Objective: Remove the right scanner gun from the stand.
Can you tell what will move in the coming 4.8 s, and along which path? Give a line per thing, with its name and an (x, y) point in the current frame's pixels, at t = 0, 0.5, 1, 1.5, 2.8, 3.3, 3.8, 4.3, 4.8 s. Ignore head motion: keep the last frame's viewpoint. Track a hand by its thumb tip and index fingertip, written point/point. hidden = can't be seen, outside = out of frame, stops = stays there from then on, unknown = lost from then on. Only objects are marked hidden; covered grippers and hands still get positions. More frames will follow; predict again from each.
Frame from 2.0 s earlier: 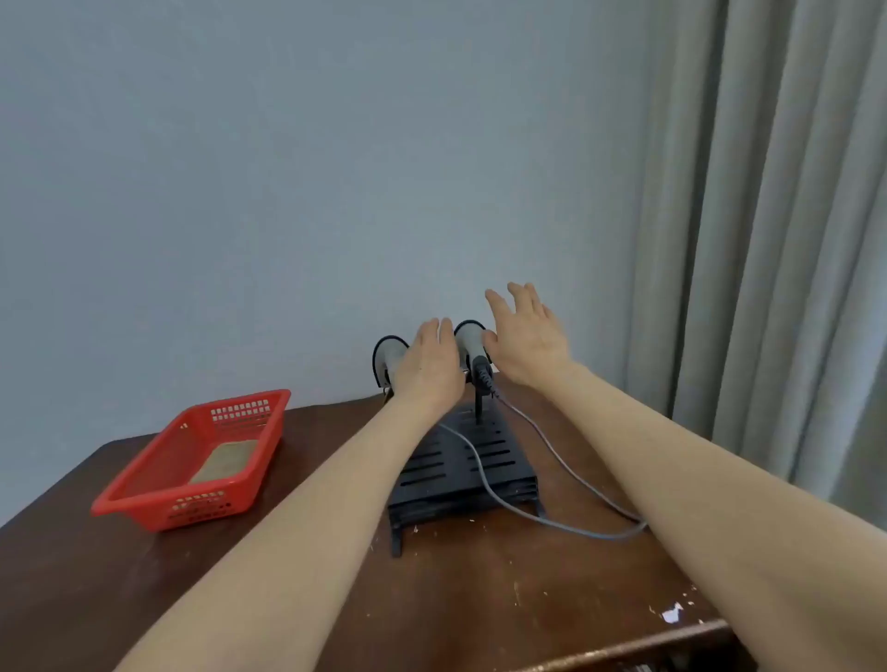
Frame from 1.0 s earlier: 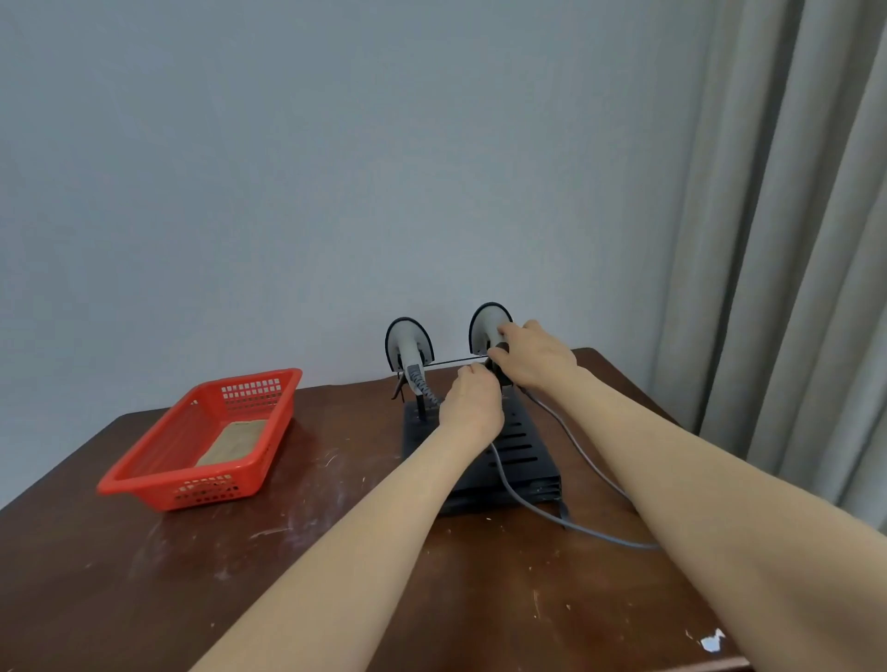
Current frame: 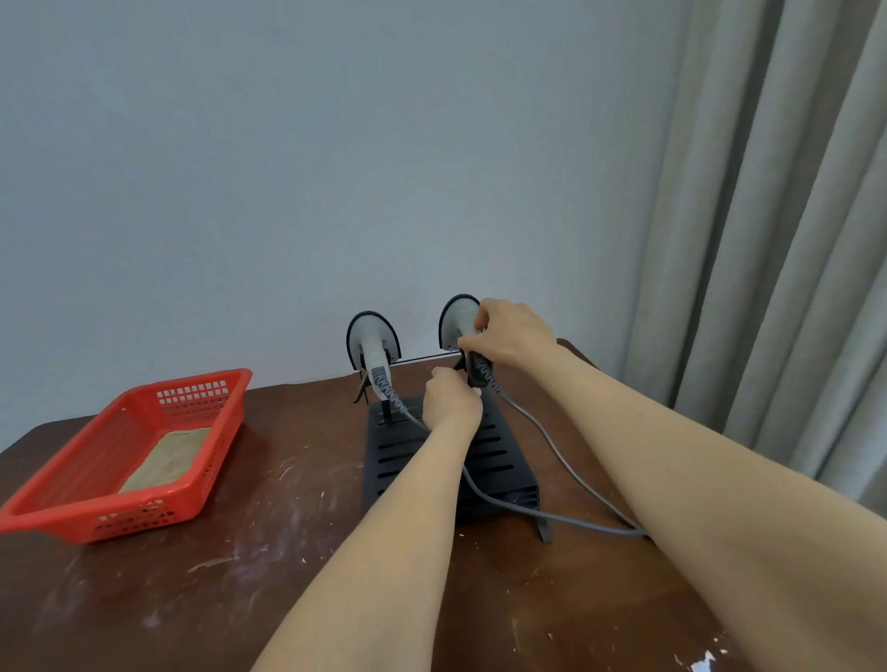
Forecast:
gray and black scanner gun: (467, 327) (468, 326) (467, 328) (468, 325) (469, 308) (466, 309) (465, 307) (459, 311) (458, 309)
left hand: (476, 391)/(448, 384) (478, 388)/(453, 389) (476, 388)/(453, 389) (473, 386)/(456, 391) (480, 383)/(449, 373) (468, 374)/(437, 368) (437, 382)/(441, 373) stops
right hand: (466, 341)/(478, 329) (468, 342)/(483, 343) (458, 350)/(475, 345) (464, 342)/(481, 346) (467, 322)/(486, 333) stops

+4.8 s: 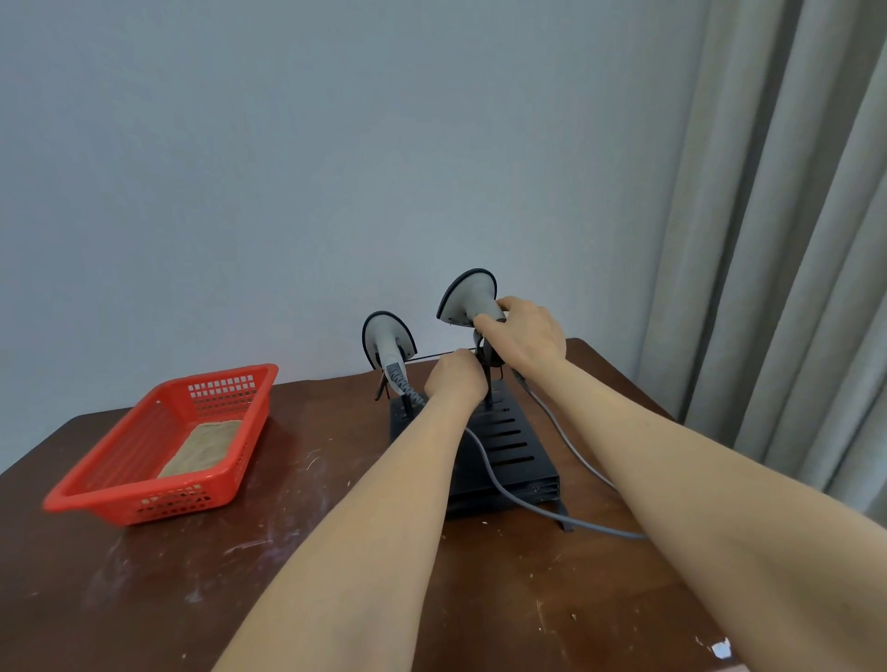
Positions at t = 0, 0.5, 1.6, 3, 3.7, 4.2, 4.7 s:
gray and black scanner gun: (481, 306) (491, 296) (462, 327) (465, 352) (468, 354) (467, 355) (455, 355)
left hand: (462, 375)/(464, 372) (442, 318)/(455, 339) (449, 322)/(453, 331) (379, 368)/(388, 367) (370, 368)/(380, 368) (354, 367)/(368, 364) (303, 319)/(361, 336)
right hand: (485, 319)/(492, 321) (497, 312)/(496, 308) (463, 315)/(458, 358) (445, 338)/(448, 379) (444, 341)/(449, 384) (443, 344)/(442, 389) (442, 330)/(428, 388)

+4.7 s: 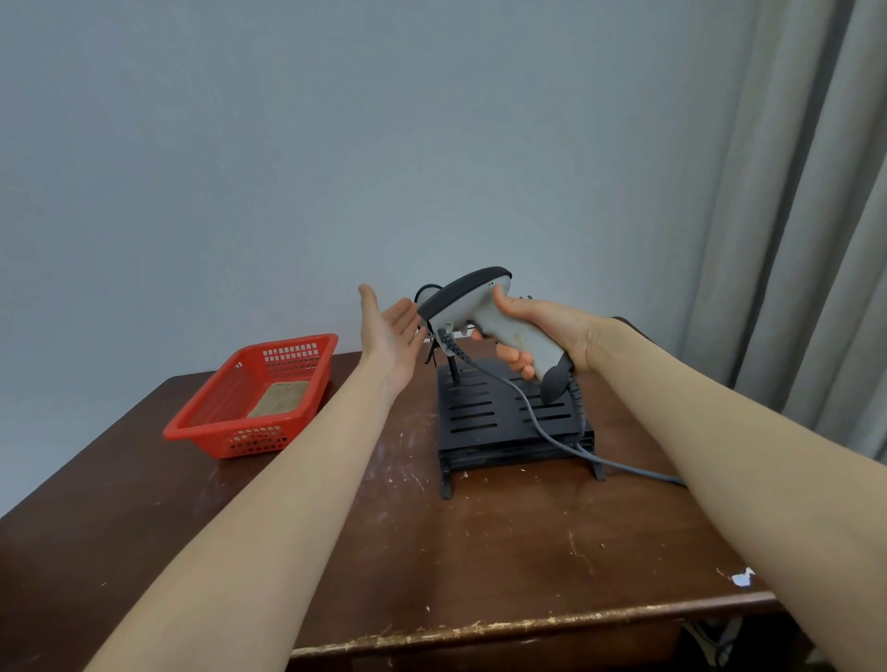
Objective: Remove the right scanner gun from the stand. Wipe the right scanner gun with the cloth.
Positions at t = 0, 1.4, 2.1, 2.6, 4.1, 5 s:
gray and black scanner gun: (499, 313) (496, 315) (494, 310) (490, 291) (418, 308) (423, 306)
frayed beige cloth: (280, 399) (280, 399) (280, 399) (280, 399) (280, 399) (316, 379)
left hand: (368, 284)/(414, 303) (365, 279)/(419, 306) (370, 268)/(419, 296) (398, 298)/(413, 306) (351, 409)/(348, 390) (331, 399)/(326, 402)
right hand: (488, 290)/(475, 343) (479, 298)/(472, 343) (478, 295)/(475, 339) (473, 268)/(469, 302) (417, 311)/(416, 315) (423, 307)/(420, 312)

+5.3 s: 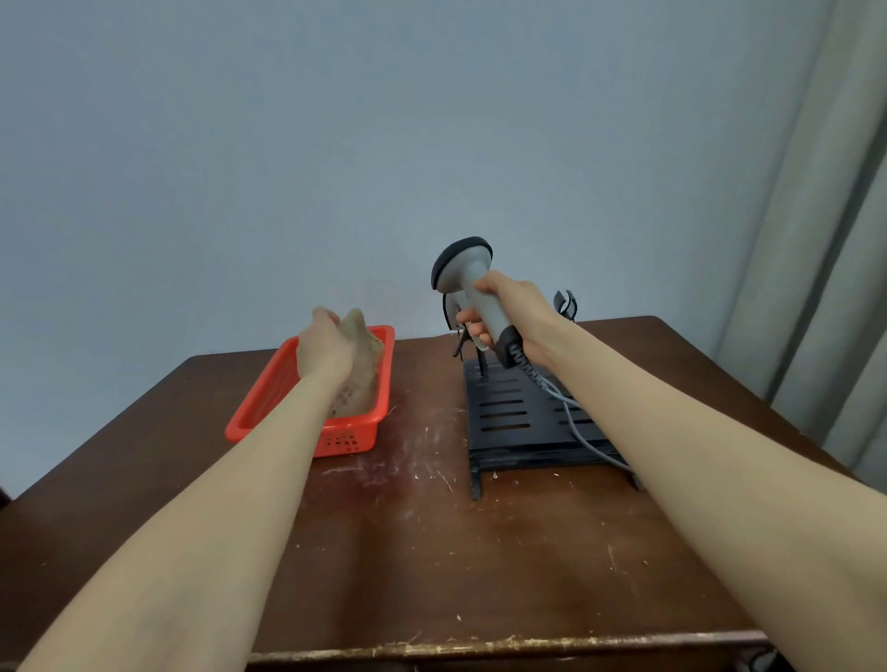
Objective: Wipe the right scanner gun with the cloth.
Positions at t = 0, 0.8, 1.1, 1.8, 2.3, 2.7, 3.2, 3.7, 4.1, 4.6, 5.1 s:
gray and black scanner gun: (478, 288) (502, 278) (542, 269) (550, 267) (575, 272) (582, 290) (570, 300) (578, 296) (592, 296) (593, 284) (587, 281)
frayed beige cloth: (356, 363) (446, 315) (511, 311) (520, 297) (547, 297) (546, 292) (580, 278) (610, 325) (602, 292) (634, 315) (649, 310)
left hand: (346, 321)/(335, 324) (427, 267)/(435, 257) (512, 266)/(527, 265) (506, 273)/(504, 281) (543, 275)/(541, 289) (521, 282)/(518, 255) (547, 279)/(555, 254) (601, 319)/(598, 307) (580, 285)/(587, 267) (600, 315)/(613, 301) (620, 319)/(616, 305)
right hand: (476, 289)/(468, 306) (479, 273)/(482, 293) (503, 262)/(500, 288) (515, 282)/(503, 287) (537, 288)/(534, 292) (594, 274)/(557, 303) (578, 297)/(559, 313) (593, 309)/(575, 311) (597, 296)/(575, 310) (598, 289)/(586, 292) (617, 283)/(584, 283)

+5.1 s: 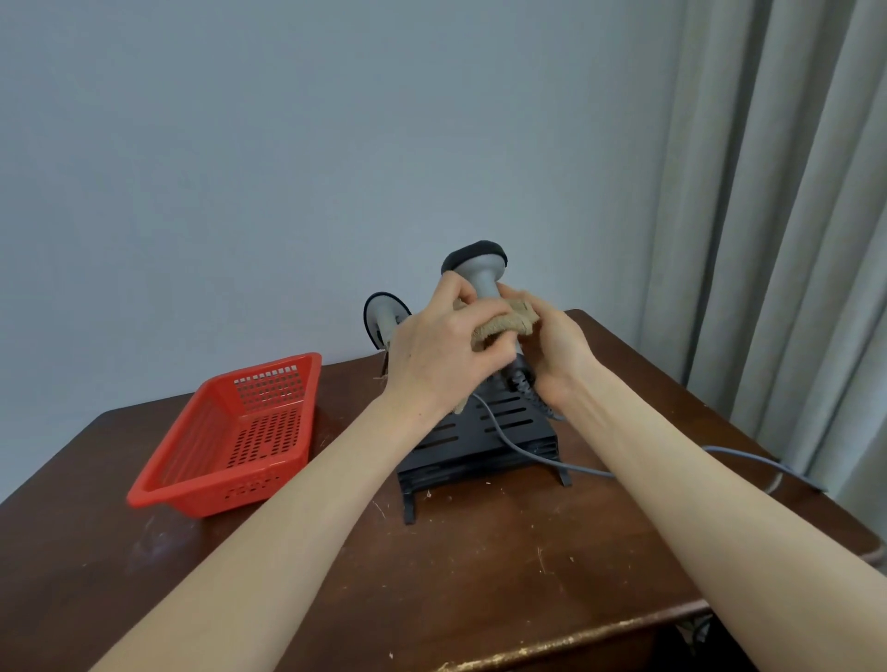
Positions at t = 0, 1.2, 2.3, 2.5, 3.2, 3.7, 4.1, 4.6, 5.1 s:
gray and black scanner gun: (486, 291) (502, 296) (518, 289) (520, 284) (520, 277) (514, 279) (510, 279) (514, 285) (522, 284)
frayed beige cloth: (496, 328) (487, 297) (498, 302) (502, 299) (524, 321) (501, 256) (511, 289) (500, 281) (536, 337)
left hand: (510, 328)/(510, 313) (490, 289)/(493, 265) (514, 292)/(516, 268) (521, 288)/(522, 262) (542, 313)/(550, 283) (507, 245)/(516, 220) (522, 281)/(535, 260) (506, 272)/(517, 251) (550, 331)/(562, 311)
right hand: (514, 289)/(485, 293) (529, 269)/(480, 296) (553, 266)/(499, 293) (554, 261)/(501, 289) (539, 277)/(515, 291) (517, 273)/(494, 291) (517, 281)/(497, 291) (547, 256)/(491, 287) (562, 253)/(497, 297)

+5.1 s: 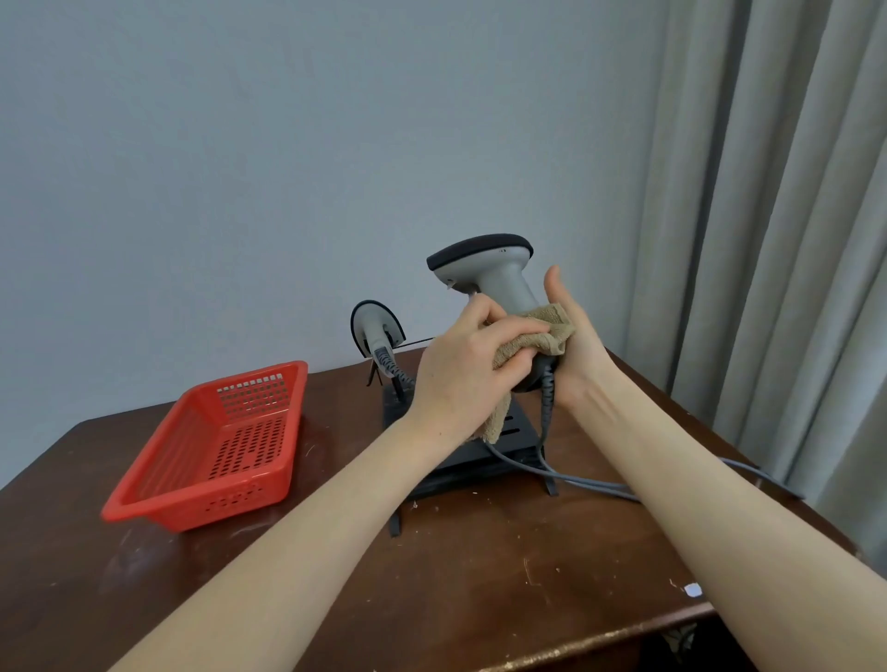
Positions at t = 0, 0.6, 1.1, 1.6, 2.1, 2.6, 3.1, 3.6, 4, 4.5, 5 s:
gray and black scanner gun: (507, 294) (523, 285) (522, 289) (522, 292) (520, 284) (514, 284) (519, 285) (512, 288) (494, 283) (495, 284) (508, 305)
frayed beige cloth: (521, 346) (517, 330) (494, 298) (480, 298) (518, 344) (515, 342) (501, 308) (508, 344) (468, 340) (472, 358) (474, 369)
left hand: (535, 341)/(546, 321) (528, 328)/(538, 301) (509, 288)/(516, 264) (487, 292)/(489, 268) (528, 338)/(537, 308) (528, 335)/(539, 306) (520, 294)/(522, 269) (527, 329)/(543, 314) (475, 282)/(462, 279) (510, 336)/(486, 307) (487, 313)/(488, 324)
right hand: (547, 264)/(483, 306) (529, 268)/(505, 293) (531, 266)/(498, 293) (533, 280)/(496, 306) (537, 280)/(507, 302) (531, 283)/(507, 302) (528, 275)/(496, 286) (536, 277)/(490, 290) (497, 282)/(487, 271) (494, 276)/(487, 280) (531, 282)/(481, 296)

